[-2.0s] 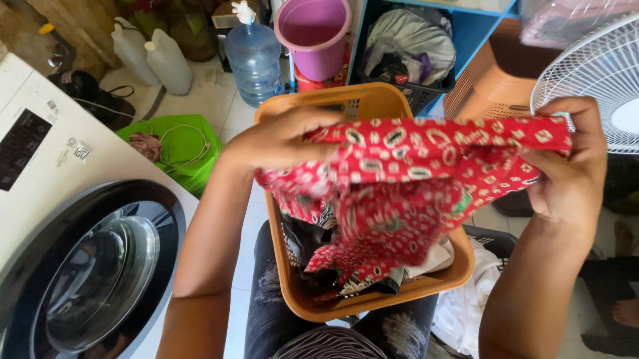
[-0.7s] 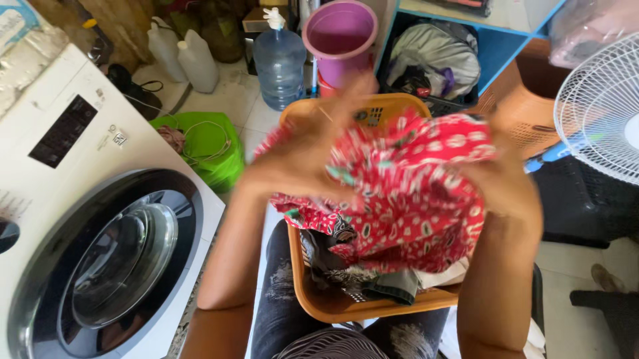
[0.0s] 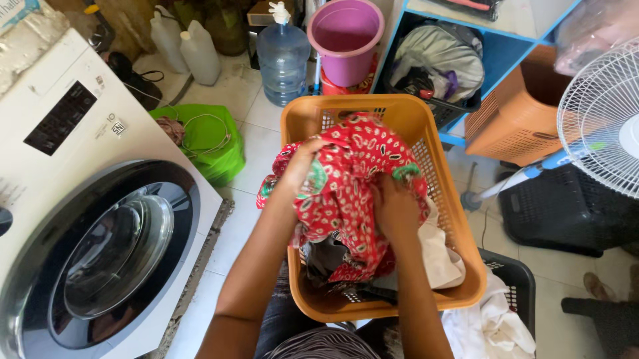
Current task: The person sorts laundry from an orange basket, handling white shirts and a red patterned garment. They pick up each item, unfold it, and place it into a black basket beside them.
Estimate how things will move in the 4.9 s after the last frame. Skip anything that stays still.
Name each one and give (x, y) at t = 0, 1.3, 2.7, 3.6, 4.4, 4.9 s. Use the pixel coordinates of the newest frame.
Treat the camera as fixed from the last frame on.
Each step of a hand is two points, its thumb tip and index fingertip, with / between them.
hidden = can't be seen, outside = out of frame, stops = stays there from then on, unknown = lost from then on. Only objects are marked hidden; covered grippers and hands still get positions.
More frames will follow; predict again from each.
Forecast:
red patterned garment: (349, 191) (394, 193) (367, 194) (344, 194) (367, 145) (341, 155)
left hand: (328, 142)/(340, 145) (363, 171)/(325, 121) (382, 185)/(381, 173) (350, 204)/(356, 170) (380, 177)/(377, 144) (364, 201)/(365, 204)
right hand: (372, 182)/(381, 170) (493, 160)/(487, 150) (453, 157)/(462, 159) (379, 218)/(373, 205) (432, 206)/(449, 207) (386, 215)/(396, 205)

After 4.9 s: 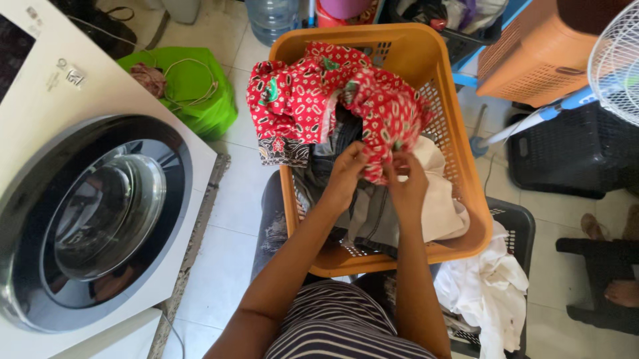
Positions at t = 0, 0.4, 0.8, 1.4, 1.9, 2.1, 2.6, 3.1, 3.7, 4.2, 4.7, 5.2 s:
red patterned garment: (339, 102) (342, 109) (345, 110) (338, 116) (335, 114) (332, 113) (336, 116) (387, 142) (395, 145) (409, 152) (393, 141) (382, 156)
left hand: (365, 152)/(366, 156) (346, 143)/(352, 135) (383, 185)/(379, 180) (360, 173)/(368, 156) (351, 158)/(363, 153) (360, 165)/(361, 142) (357, 165)/(347, 152) (365, 146)/(338, 120) (335, 125)/(342, 90) (347, 135)/(371, 111) (293, 87)/(282, 64) (348, 140)/(339, 135)
right hand: (388, 166)/(400, 155) (414, 172)/(413, 162) (401, 167)/(407, 165) (397, 178)/(391, 161) (388, 171)/(402, 167) (385, 179)/(397, 170) (398, 191)/(401, 198) (597, 240)/(628, 239) (468, 142)/(465, 140) (534, 115)/(555, 112) (541, 161)/(527, 176) (402, 195)/(408, 192)

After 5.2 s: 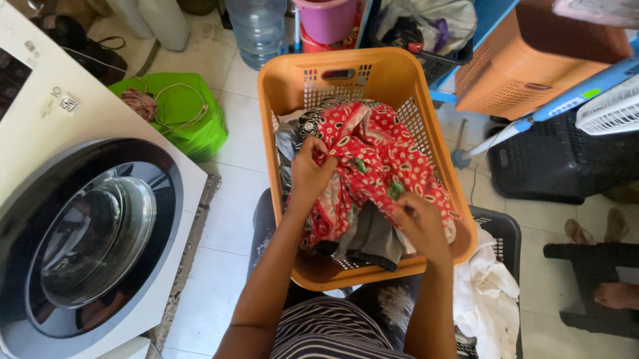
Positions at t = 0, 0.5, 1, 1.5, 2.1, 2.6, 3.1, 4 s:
red patterned garment: (369, 170) (375, 164) (395, 173) (356, 167) (345, 163) (345, 168) (351, 168) (426, 145)
left hand: (335, 156)/(327, 151) (361, 185)/(347, 173) (332, 139)/(312, 122) (382, 126)/(353, 94) (358, 177)/(359, 172) (352, 187)/(358, 185) (349, 174)/(352, 185) (385, 104)/(360, 57)
right hand: (390, 207)/(395, 204) (366, 190)/(374, 193) (520, 185)/(520, 189) (432, 174)/(440, 182) (398, 174)/(402, 187) (389, 178)/(396, 179) (367, 202)/(365, 193) (580, 224)/(591, 221)

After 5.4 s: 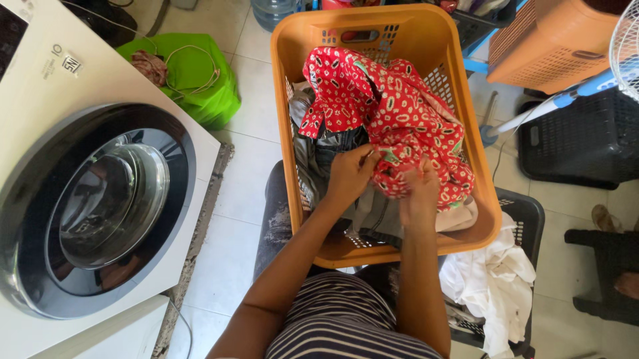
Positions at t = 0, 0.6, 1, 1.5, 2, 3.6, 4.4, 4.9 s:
red patterned garment: (394, 122) (393, 119) (392, 120) (387, 118) (393, 125) (468, 174) (437, 84) (380, 138)
left hand: (376, 153)/(375, 155) (364, 171)/(359, 143) (370, 175)/(377, 164) (366, 163)/(380, 160) (330, 134)/(353, 113) (347, 102)/(335, 76) (272, 134)/(282, 54) (377, 191)/(363, 146)
right hand: (404, 166)/(412, 163) (398, 166)/(397, 165) (412, 157)/(413, 168) (401, 170)/(412, 174) (514, 195)/(497, 197) outside (558, 99)/(567, 71) (432, 172)/(429, 151)

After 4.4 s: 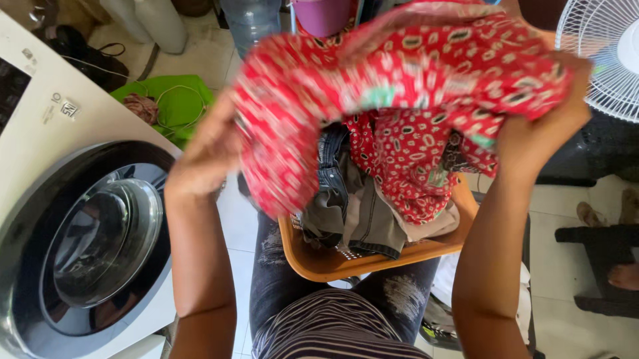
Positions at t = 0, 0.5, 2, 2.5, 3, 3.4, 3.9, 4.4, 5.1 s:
red patterned garment: (399, 100) (363, 155) (431, 153) (394, 166) (413, 151) (381, 140) (496, 106) (415, 156) (417, 158)
left hand: (255, 155)/(258, 85) (364, 205)/(347, 163) (338, 145)/(359, 127) (383, 199)/(395, 118) (372, 153)/(391, 119) (348, 131)/(367, 84) (338, 7)/outside (408, 137)/(430, 96) (378, 144)/(385, 126)
right hand: (511, 104)/(514, 80) (415, 182)/(410, 163) (567, 163)/(572, 143) (505, 197)/(495, 178) (537, 127)/(563, 123) (436, 179)/(445, 174) outside (433, 156)/(458, 125) (396, 175)/(408, 157)

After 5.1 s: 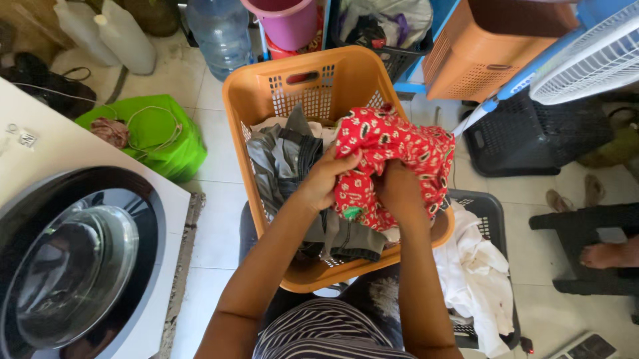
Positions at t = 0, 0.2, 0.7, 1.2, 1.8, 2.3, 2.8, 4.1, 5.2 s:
red patterned garment: (391, 162) (380, 166) (377, 157) (359, 176) (361, 174) (361, 171) (362, 174) (367, 182) (368, 183)
left hand: (352, 150)/(358, 133) (354, 172)/(350, 128) (306, 116)/(263, 81) (357, 181)/(339, 175) (313, 175)/(316, 164) (328, 171)/(330, 175) (353, 199)/(335, 188) (320, 181)/(323, 168) (312, 193)/(305, 170)
right hand: (374, 179)/(384, 161) (375, 184)/(371, 167) (453, 158)/(454, 159) (411, 161)/(437, 151) (354, 172)/(358, 167) (358, 191)/(357, 179) (386, 178)/(393, 166) (379, 201)/(393, 175) (450, 193)/(442, 194)

